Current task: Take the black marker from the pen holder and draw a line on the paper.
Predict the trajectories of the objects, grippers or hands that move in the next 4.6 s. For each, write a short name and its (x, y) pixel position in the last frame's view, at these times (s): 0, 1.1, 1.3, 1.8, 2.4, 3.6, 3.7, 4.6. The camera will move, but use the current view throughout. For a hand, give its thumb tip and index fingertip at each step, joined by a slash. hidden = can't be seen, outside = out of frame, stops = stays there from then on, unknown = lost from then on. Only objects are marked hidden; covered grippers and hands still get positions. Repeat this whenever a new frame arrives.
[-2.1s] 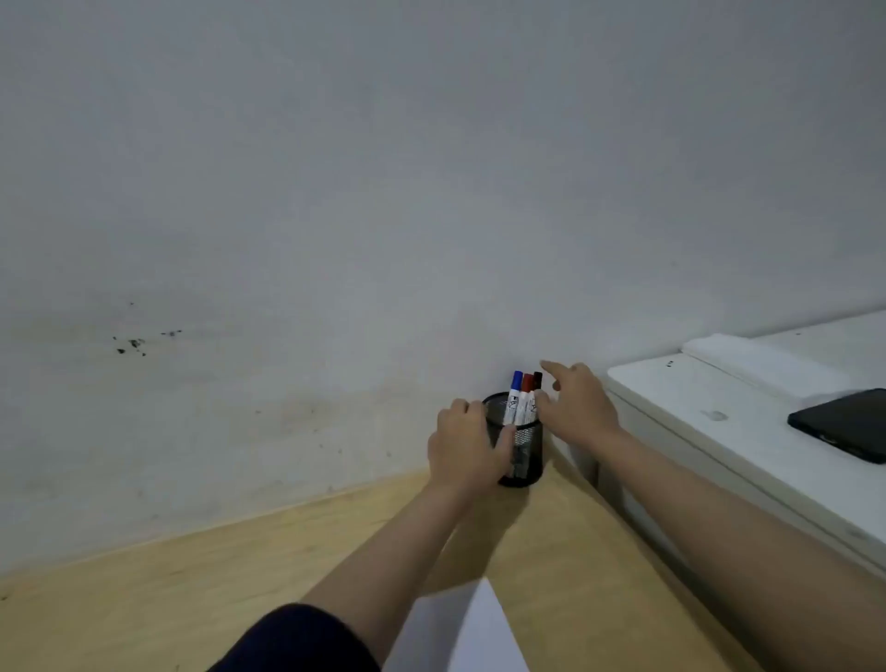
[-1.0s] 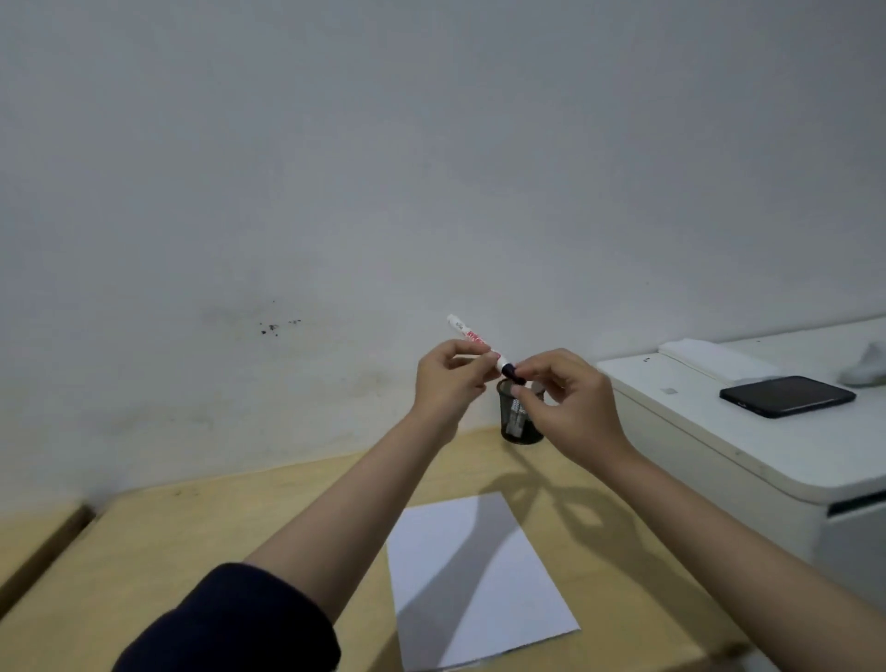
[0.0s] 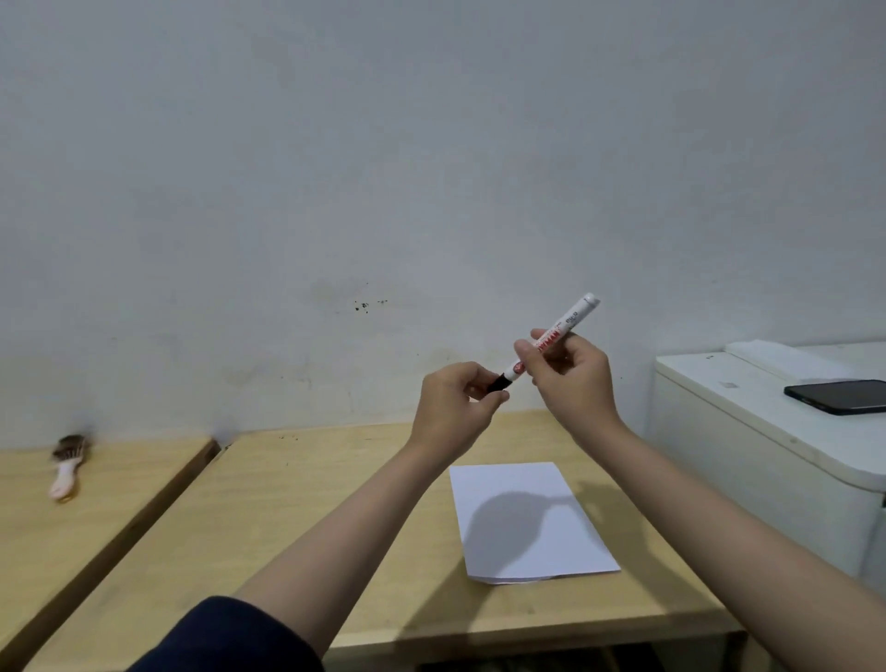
black marker: (545, 341) (514, 401) (513, 424) (488, 440) (488, 443) (496, 439) (496, 439) (502, 411)
black marker cap: (498, 384) (422, 460) (426, 464) (425, 458) (425, 458) (425, 458) (425, 458) (449, 431)
left hand: (503, 392)/(501, 382) (427, 466)/(429, 466) (424, 472)/(426, 456) (461, 497)/(459, 490) (463, 501)/(456, 492) (442, 469)/(440, 448) (436, 465)/(436, 455) (444, 440)/(441, 432)
right hand: (520, 340)/(527, 339) (487, 415)/(486, 412) (478, 427)/(489, 429) (451, 446)/(467, 450) (460, 445)/(474, 453) (465, 432)/(478, 441) (464, 432)/(475, 440) (462, 405)/(480, 424)

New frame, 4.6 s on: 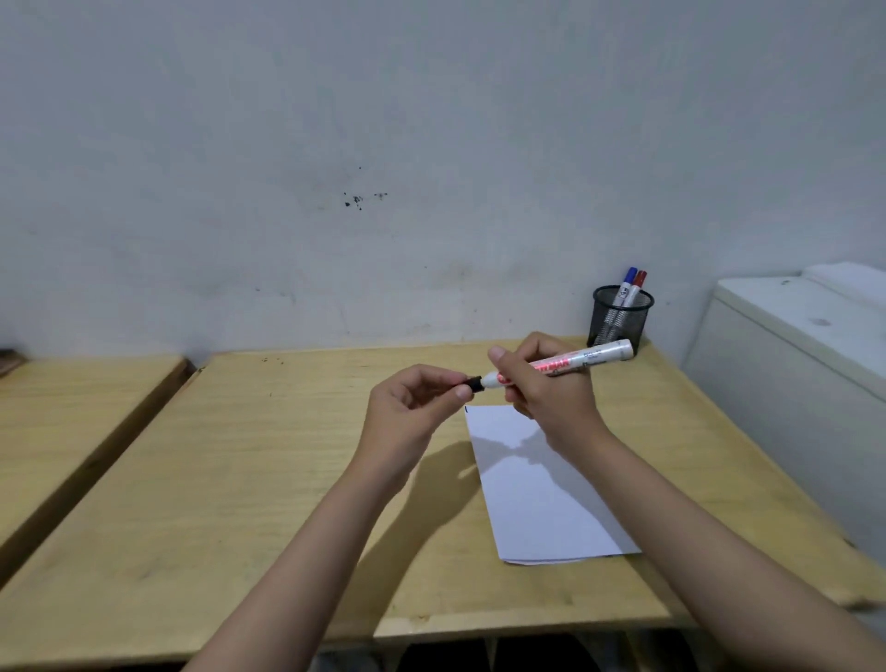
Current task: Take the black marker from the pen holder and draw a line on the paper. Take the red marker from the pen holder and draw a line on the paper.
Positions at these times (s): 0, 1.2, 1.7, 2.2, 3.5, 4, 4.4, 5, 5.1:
black marker: (554, 364) (569, 329) (656, 272) (630, 312) stops
red marker: (626, 308) (626, 308) (626, 308) (630, 305) (583, 336) (588, 378) (599, 400) (611, 397) (603, 397)
black marker cap: (473, 384) (552, 306) (687, 230) (648, 278) stops
red marker cap: (640, 278) (640, 278) (640, 278) (644, 279) (571, 394) (531, 442) (529, 443) (430, 381) (429, 386)
left hand: (465, 394)/(463, 384) (535, 321)/(530, 302) (620, 295)/(604, 293) (630, 299)/(605, 298) (581, 357)/(584, 350) (549, 449)/(542, 426) (536, 450)/(539, 434) (430, 386)/(434, 371) (428, 391)/(436, 382)
right hand: (492, 347)/(516, 375) (559, 341)/(559, 280) (669, 249)/(687, 222) (640, 287)/(653, 270) (610, 328)/(617, 303) (561, 375)/(566, 356) (546, 406)/(546, 406) (561, 397)/(561, 379) (556, 397)/(557, 381)

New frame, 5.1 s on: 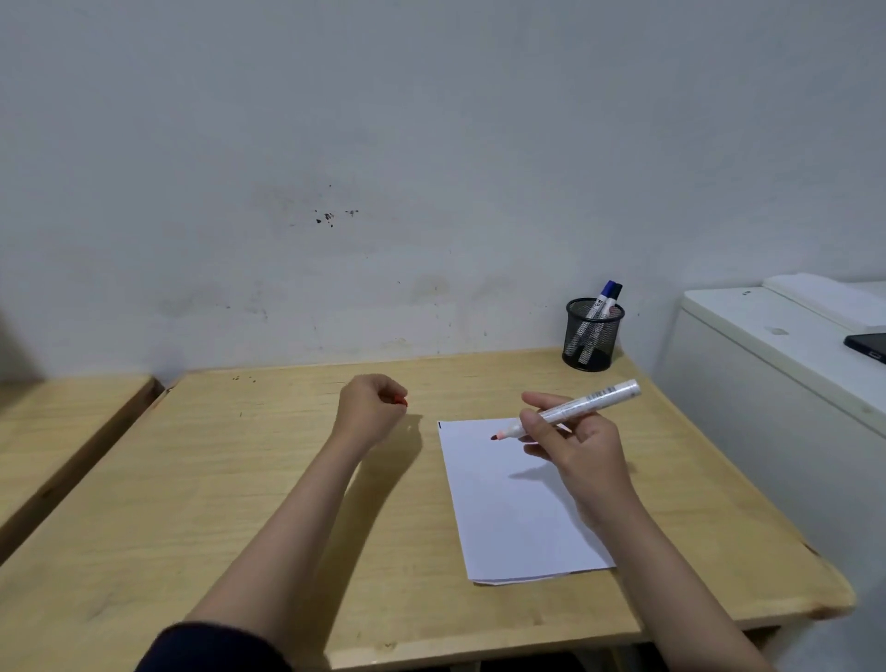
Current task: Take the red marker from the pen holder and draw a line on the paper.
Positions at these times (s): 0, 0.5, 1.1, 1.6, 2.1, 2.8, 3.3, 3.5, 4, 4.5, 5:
red marker: (568, 410) (548, 392) (488, 399) (482, 400) (493, 397) (496, 393) (487, 381) (508, 369) (504, 354) (542, 343) (651, 258)
red marker cap: (401, 402) (407, 409) (407, 409) (407, 409) (407, 409) (416, 412) (427, 396) (437, 378) (440, 367) (522, 332) (683, 226)
left hand: (400, 407)/(408, 398) (410, 415)/(402, 398) (455, 452)/(449, 444) (454, 448)/(448, 443) (453, 450)/(447, 444) (411, 414)/(413, 408) (424, 400)/(427, 391) (437, 382)/(436, 372) (438, 370)/(438, 360) (518, 331)/(512, 316) (590, 302)/(573, 291)
right hand: (522, 411)/(523, 396) (497, 382)/(510, 393) (455, 399)/(473, 406) (452, 404)/(467, 409) (462, 399)/(477, 404) (460, 378)/(477, 398) (440, 367)/(462, 389) (451, 353)/(481, 375) (472, 358)/(468, 385) (536, 355)/(529, 307) (660, 240)/(689, 212)

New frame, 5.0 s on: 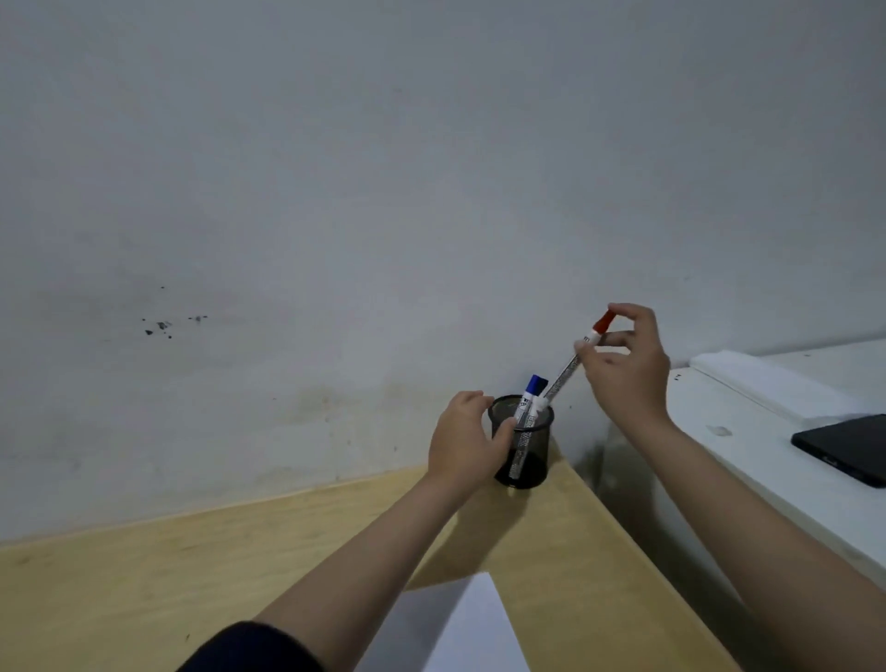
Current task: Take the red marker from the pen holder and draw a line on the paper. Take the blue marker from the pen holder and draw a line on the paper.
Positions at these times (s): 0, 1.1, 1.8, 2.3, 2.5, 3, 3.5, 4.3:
red marker: (574, 363) (532, 423) stops
blue marker: (519, 413) (514, 408) (415, 550) (368, 654) (377, 660) (449, 572) (447, 560) (394, 563)
red marker cap: (604, 321) (547, 388) stops
blue marker cap: (534, 384) (519, 372) outside outside outside outside (262, 631) (240, 656)
left hand: (512, 414)/(492, 397) (498, 406)/(502, 421) (399, 607)/(410, 572) outside outside outside (267, 636)/(281, 610) outside/(324, 651)
right hand: (581, 338)/(608, 306) (514, 377)/(516, 371) (434, 651)/(449, 590) outside/(342, 630) outside (363, 596)/(362, 648) (377, 583)/(385, 600) (338, 570)/(357, 597)

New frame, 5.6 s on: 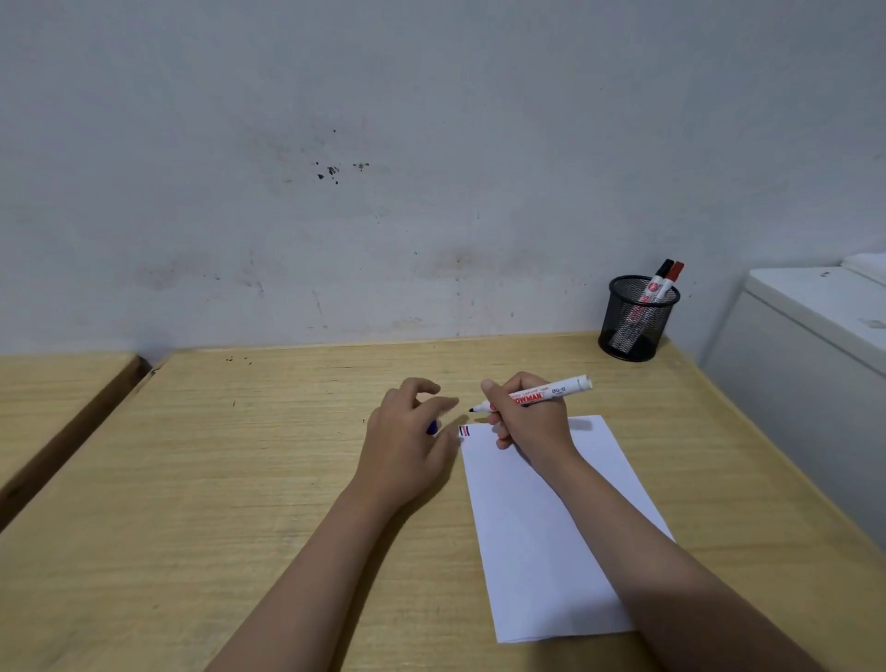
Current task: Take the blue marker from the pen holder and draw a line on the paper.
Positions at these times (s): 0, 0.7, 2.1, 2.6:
blue marker: (532, 395) (522, 398) (581, 346) (722, 236)
blue marker cap: (432, 428) (447, 400) (574, 323) (789, 176)
left hand: (463, 427)/(455, 405) (443, 409)/(444, 399) (551, 321)/(541, 309) (646, 285)/(627, 279)
right hand: (483, 382)/(498, 405) (477, 390)/(477, 398) (570, 358)/(565, 302) (750, 195)/(784, 175)

